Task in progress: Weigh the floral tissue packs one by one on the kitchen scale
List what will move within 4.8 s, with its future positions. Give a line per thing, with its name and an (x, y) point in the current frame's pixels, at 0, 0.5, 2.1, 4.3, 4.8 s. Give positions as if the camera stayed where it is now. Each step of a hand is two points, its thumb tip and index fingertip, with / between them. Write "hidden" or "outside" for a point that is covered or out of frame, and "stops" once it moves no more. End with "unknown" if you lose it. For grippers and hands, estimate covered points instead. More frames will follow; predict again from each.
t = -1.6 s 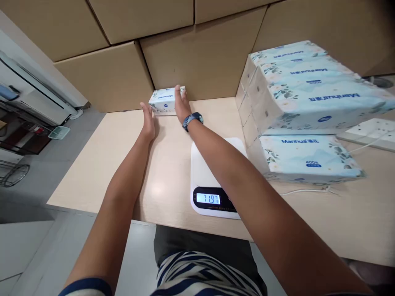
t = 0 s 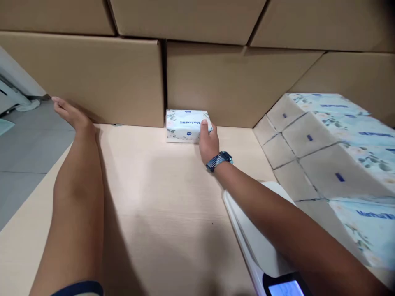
floral tissue pack: (187, 126) (187, 126) (186, 125) outside (284, 198)
left hand: (49, 97)/(56, 96) (59, 96)/(60, 99) unknown
right hand: (203, 116)/(205, 120) (203, 121)/(204, 126) (173, 132)/(184, 120) unknown

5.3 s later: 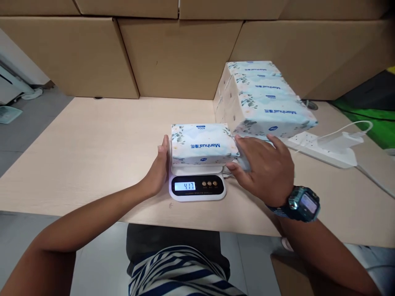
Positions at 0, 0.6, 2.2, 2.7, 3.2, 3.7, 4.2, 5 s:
floral tissue pack: (204, 144) (204, 144) (248, 158) (276, 139) (272, 145) (285, 147) (281, 149) (288, 143)
white digital kitchen scale: (197, 174) (197, 174) (197, 174) (197, 174) (197, 174) (192, 165) (191, 171) (195, 189)
left hand: (158, 142)/(172, 128) (161, 161)/(167, 130) unknown
right hand: (223, 165)/(233, 140) (221, 171)/(232, 141) (276, 249)/(336, 140) (294, 159)/(319, 133) (261, 165)/(333, 144) (262, 166)/(336, 146) (263, 166)/(327, 145) (265, 168)/(324, 142)

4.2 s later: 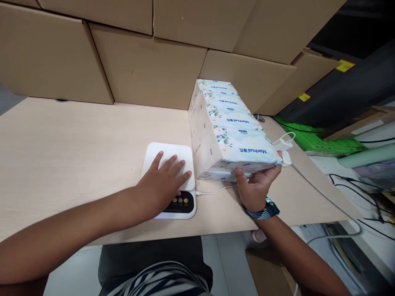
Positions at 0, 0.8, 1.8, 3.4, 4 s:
floral tissue pack: (244, 155) (247, 150) (249, 149) (200, 169) (178, 168)
white digital kitchen scale: (169, 179) (174, 197) (176, 195) (178, 214) (178, 214)
left hand: (174, 188)/(188, 174) (175, 211)/(194, 190) (180, 202)/(190, 197) (121, 250)/(155, 174) (127, 167)/(154, 146)
right hand: (231, 170)/(273, 151) (233, 171)/(270, 149) (238, 172)/(275, 147) (245, 234)/(254, 179) (192, 193)/(191, 178)

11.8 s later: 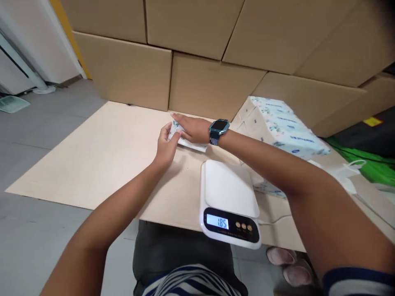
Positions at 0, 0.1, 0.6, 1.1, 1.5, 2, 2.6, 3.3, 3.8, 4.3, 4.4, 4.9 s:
floral tissue pack: (187, 137) (185, 125) (180, 122) (179, 116) (178, 115) (180, 114) (183, 107) stops
floral tissue pack: (268, 187) (268, 187) (268, 187) (268, 187) (268, 187) (268, 187) (268, 187) (308, 169) (246, 168) (243, 168) (243, 168) (246, 170)
left hand: (178, 130)/(174, 123) (169, 128)/(166, 122) (171, 132)/(167, 126) (171, 134)/(167, 128) (171, 134)/(168, 129) (171, 134)/(168, 128) (202, 137)/(195, 122) unknown
right hand: (177, 133)/(169, 115) (172, 135)/(164, 120) (174, 129)/(174, 111) (174, 123)/(173, 106) (173, 121)/(173, 104) (173, 116)/(166, 103) (350, 184)/(391, 156) (342, 204)/(352, 173) (279, 202)/(284, 158) (275, 198)/(263, 157) (275, 198)/(268, 156) (255, 201)/(275, 159)

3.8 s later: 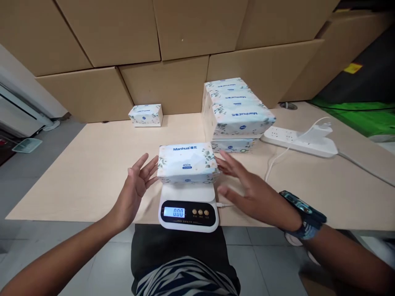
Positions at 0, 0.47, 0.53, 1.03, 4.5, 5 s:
left hand: (129, 159)/(147, 151) (149, 151)/(166, 141) (147, 153)/(164, 142) (151, 157)/(166, 145) unknown
right hand: (213, 188)/(217, 144) (212, 184)/(209, 146) (213, 184)/(212, 145) (207, 190)/(214, 146) (214, 196)/(228, 138) (210, 202)/(226, 142)

